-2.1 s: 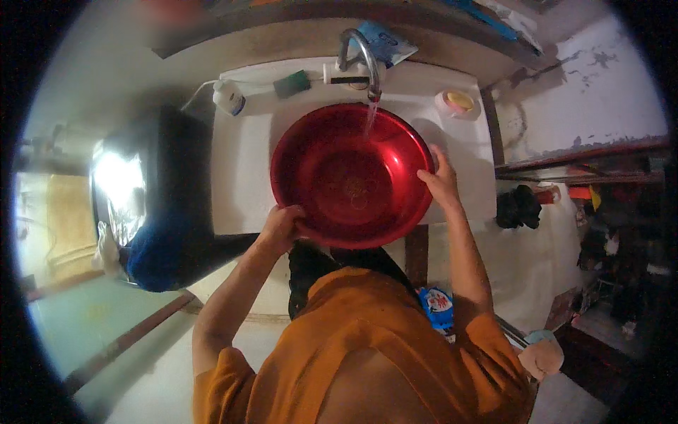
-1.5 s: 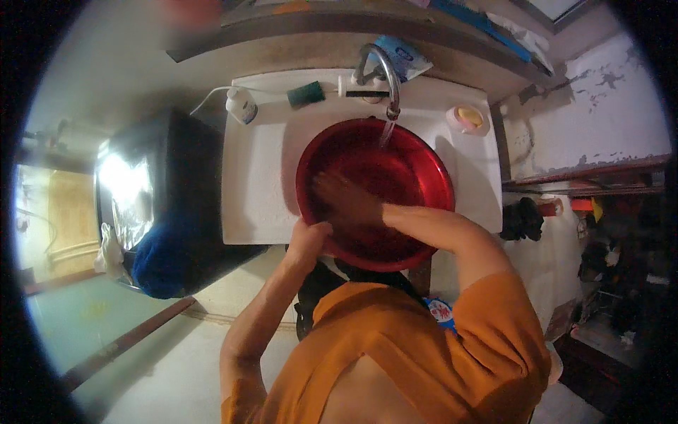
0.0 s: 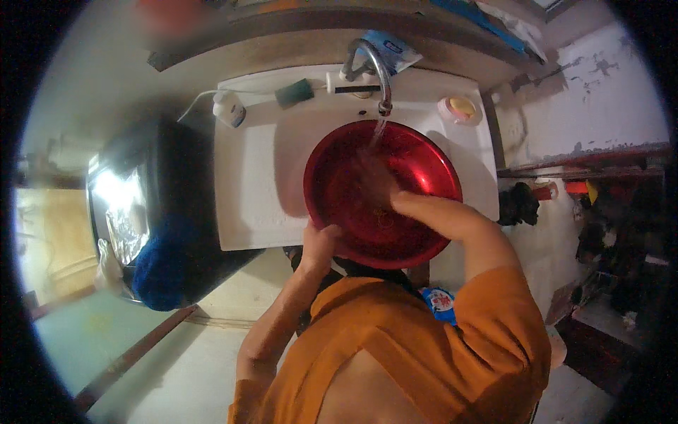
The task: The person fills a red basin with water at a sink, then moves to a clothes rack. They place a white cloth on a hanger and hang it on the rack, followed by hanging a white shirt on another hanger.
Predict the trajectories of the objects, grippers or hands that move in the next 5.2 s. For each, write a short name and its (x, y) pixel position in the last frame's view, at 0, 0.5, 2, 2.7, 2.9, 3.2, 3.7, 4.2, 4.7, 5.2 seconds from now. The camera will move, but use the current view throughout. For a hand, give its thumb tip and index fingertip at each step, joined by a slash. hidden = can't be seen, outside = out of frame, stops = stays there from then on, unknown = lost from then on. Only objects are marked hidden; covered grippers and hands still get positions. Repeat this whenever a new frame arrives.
red plastic basin: (382, 194) (374, 185) (392, 177) (386, 176) (391, 177) (383, 181) (358, 191) (322, 179) (318, 160) (287, 157)
left hand: (337, 227)/(334, 209) (332, 228)/(323, 196) (328, 197)/(315, 176) (362, 238)/(376, 219) (364, 199)/(373, 175) (326, 147)/(329, 128) (292, 176)/(296, 156) (253, 166)/(251, 123) (251, 168)/(246, 126) (230, 193)/(223, 151)
right hand: (371, 162)/(361, 145) (430, 220)/(426, 211) (449, 197)/(450, 173) (445, 196)/(445, 175) (446, 207)/(445, 186) (438, 205)/(439, 189) (414, 188)/(409, 184) (345, 139)/(347, 135) (354, 99)/(354, 75) (361, 95)/(358, 82)

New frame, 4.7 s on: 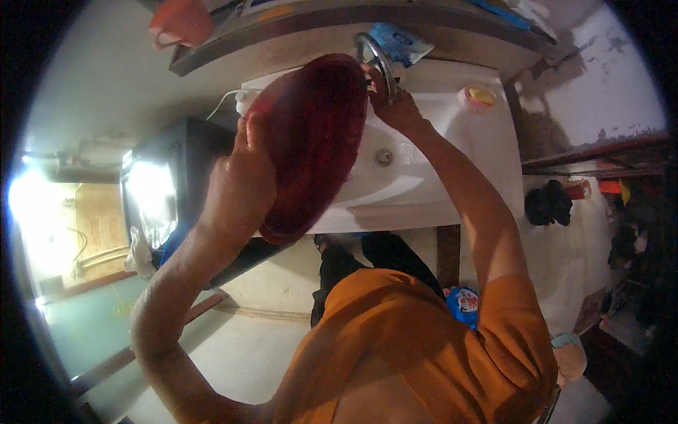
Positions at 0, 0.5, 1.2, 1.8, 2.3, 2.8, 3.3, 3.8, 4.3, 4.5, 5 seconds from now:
red plastic basin: (307, 143) (275, 140) (204, 200) (142, 280) (133, 332) (144, 338) (113, 267) (124, 242) (97, 286) (97, 286) hidden
white cloth: (139, 252) (139, 252) (139, 252) (139, 252) (139, 252) (142, 261) (149, 155) (235, 162) (274, 314) (340, 317) (446, 377)
pale pinkish-white cloth: hidden hidden hidden hidden hidden (126, 256) (159, 137) (270, 194) (316, 315) (390, 343) (482, 415)
left hand: (262, 156)/(257, 119) (243, 178)/(235, 141) (232, 214)/(218, 184) (162, 277)/(144, 262) (164, 375)/(161, 372) (179, 373)/(178, 371) (140, 290)/(138, 292) (134, 273)/(139, 267) (216, 286)/(256, 266) (341, 296)/(362, 283) (435, 334)/(455, 321)
right hand: (371, 94)/(369, 71) (380, 90)/(376, 78) (406, 144)/(397, 130) (370, 140)/(372, 141) (171, 184)/(172, 179) (132, 245)/(128, 244) (142, 115)/(141, 118) (271, 128)/(245, 117) (285, 347)/(296, 295) (397, 364)/(404, 341) outside

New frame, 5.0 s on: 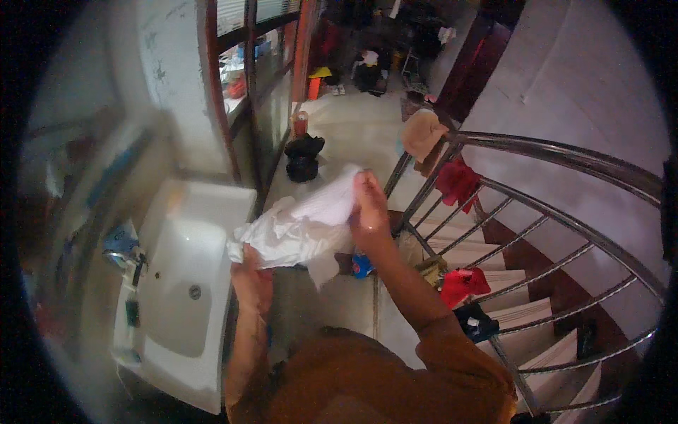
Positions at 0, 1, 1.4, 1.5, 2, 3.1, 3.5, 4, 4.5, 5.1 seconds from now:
white cloth: (281, 235) (328, 218) (345, 217) (345, 208) (309, 116) (343, 82) (361, 76) (378, 62) (394, 61) (409, 56)
pale pinkish-white cloth: (331, 199) (399, 194) (363, 188) (357, 180) (349, 124) (363, 83) (375, 71) (399, 62) (403, 66) (413, 57)
left hand: (249, 244)/(255, 233) (333, 223)/(328, 211) (345, 172)/(353, 177) (346, 162)/(349, 166) (351, 108)/(354, 105) (358, 71)/(357, 74) (367, 69)/(366, 71) (376, 58)/(377, 57) (395, 53)/(397, 54) (404, 57)/(404, 57)
right hand: (362, 181)/(353, 183) (404, 176)/(404, 173) (377, 164)/(376, 157) (372, 159)/(373, 154) (358, 131)/(359, 130) (375, 84)/(369, 86) (386, 68)/(384, 69) (402, 58)/(402, 60) (402, 63)/(403, 65) (415, 56)/(416, 54)

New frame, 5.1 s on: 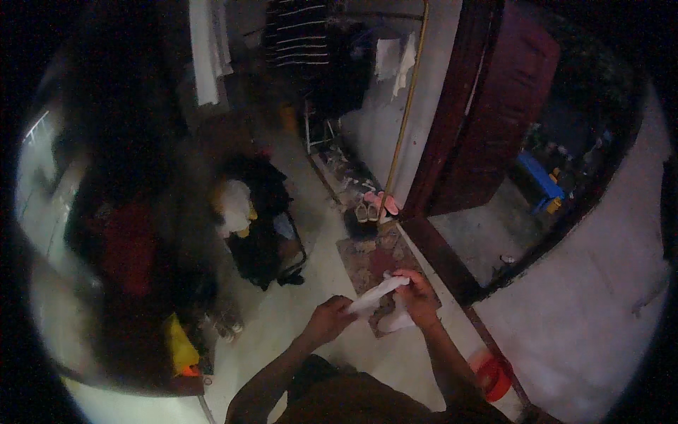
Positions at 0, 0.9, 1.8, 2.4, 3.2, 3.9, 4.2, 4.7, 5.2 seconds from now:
white cloth: (373, 298) (384, 211) (391, 191) (383, 192) (391, 198) (368, 157) (357, 166) (342, 171) (351, 162)
pale pinkish-white cloth: (397, 316) (404, 235) (412, 197) (414, 208) (405, 190) (397, 193) (405, 187) (389, 191) (385, 184)
left hand: (354, 313)/(350, 306) (357, 193)/(357, 188) (392, 194)/(386, 184) (359, 189)/(355, 188) (396, 181)/(398, 174) (352, 132)/(351, 134) (336, 140)/(332, 138) (317, 148)/(315, 148) (329, 127)/(331, 130)
right hand: (397, 290)/(398, 276) (413, 214)/(414, 208) (404, 173)/(405, 173) (424, 171)/(424, 173) (398, 164)/(399, 163) (395, 168)/(396, 171) (407, 157)/(409, 159) (391, 159)/(392, 156) (400, 152)/(401, 154)

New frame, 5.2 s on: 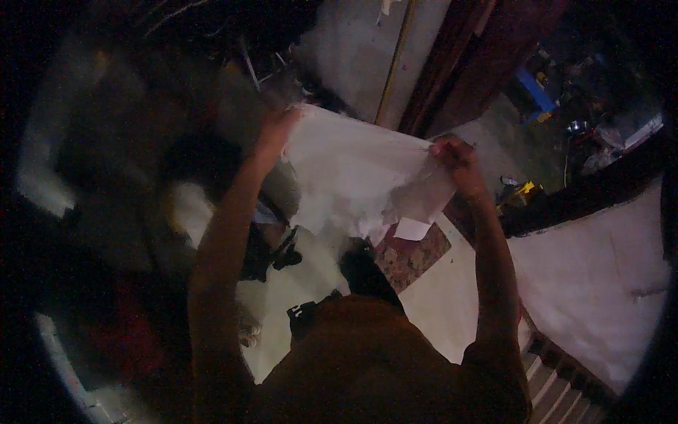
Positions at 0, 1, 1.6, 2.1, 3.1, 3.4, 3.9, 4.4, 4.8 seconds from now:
white cloth: (355, 175) (412, 147) (425, 145) (416, 157) (404, 168) (417, 173) (478, 177) (494, 138) (517, 119)
pale pinkish-white cloth: (420, 210) hidden hidden hidden hidden hidden (488, 206) (485, 222) (519, 213)
purple clothes hanger: hidden outside outside outside (359, 101) (415, 127) (502, 137) (509, 174) (534, 165)
left hand: (295, 114)/(298, 115) (412, 97)/(417, 91) outside outside (350, 132)/(350, 137) (392, 163)/(392, 164) (488, 151)/(495, 134) (517, 98)/(510, 97) (507, 77)/(514, 76)
right hand: (434, 151)/(434, 150) (445, 129)/(443, 134) (441, 125)/(444, 134) (441, 135)/(441, 143) (417, 145)/(414, 138) (431, 142)/(427, 141) (500, 156)/(491, 153) (512, 183)/(513, 182) (545, 177)/(546, 178)

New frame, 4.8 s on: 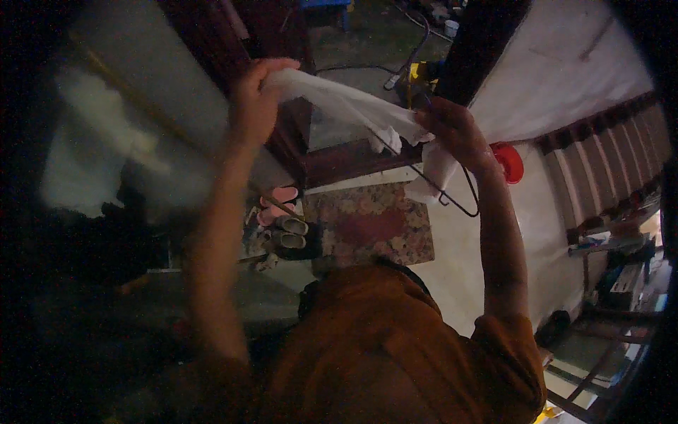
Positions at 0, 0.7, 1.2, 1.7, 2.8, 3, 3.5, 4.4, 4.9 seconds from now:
white cloth: (344, 108) (342, 153) (367, 135) (386, 161) (373, 154) (337, 144) (320, 133) (350, 111) (365, 137)
pale pinkish-white cloth: (432, 175) (426, 180) (431, 149) (427, 174) (439, 180) (442, 182) (430, 180) (431, 187) (432, 173)
purple clothes hanger: (403, 122) (398, 119) (394, 77) (395, 102) (414, 106) (399, 116) (383, 110) (399, 101) (400, 107)
left hand: (292, 87)/(296, 75) (285, 181)/(288, 163) (323, 167)/(322, 149) (388, 137)/(386, 128) (350, 92)/(347, 94) (304, 94)/(300, 93) (279, 98)/(266, 93) (366, 137)/(354, 132) (369, 101)/(365, 96)
right hand: (423, 118)/(422, 113) (440, 112)/(436, 107) (423, 84)/(416, 74) (421, 101)/(415, 93) (455, 109)/(449, 100) (443, 123)/(435, 115) (429, 116)/(420, 110) (425, 119)/(420, 108) (423, 112)/(416, 105)

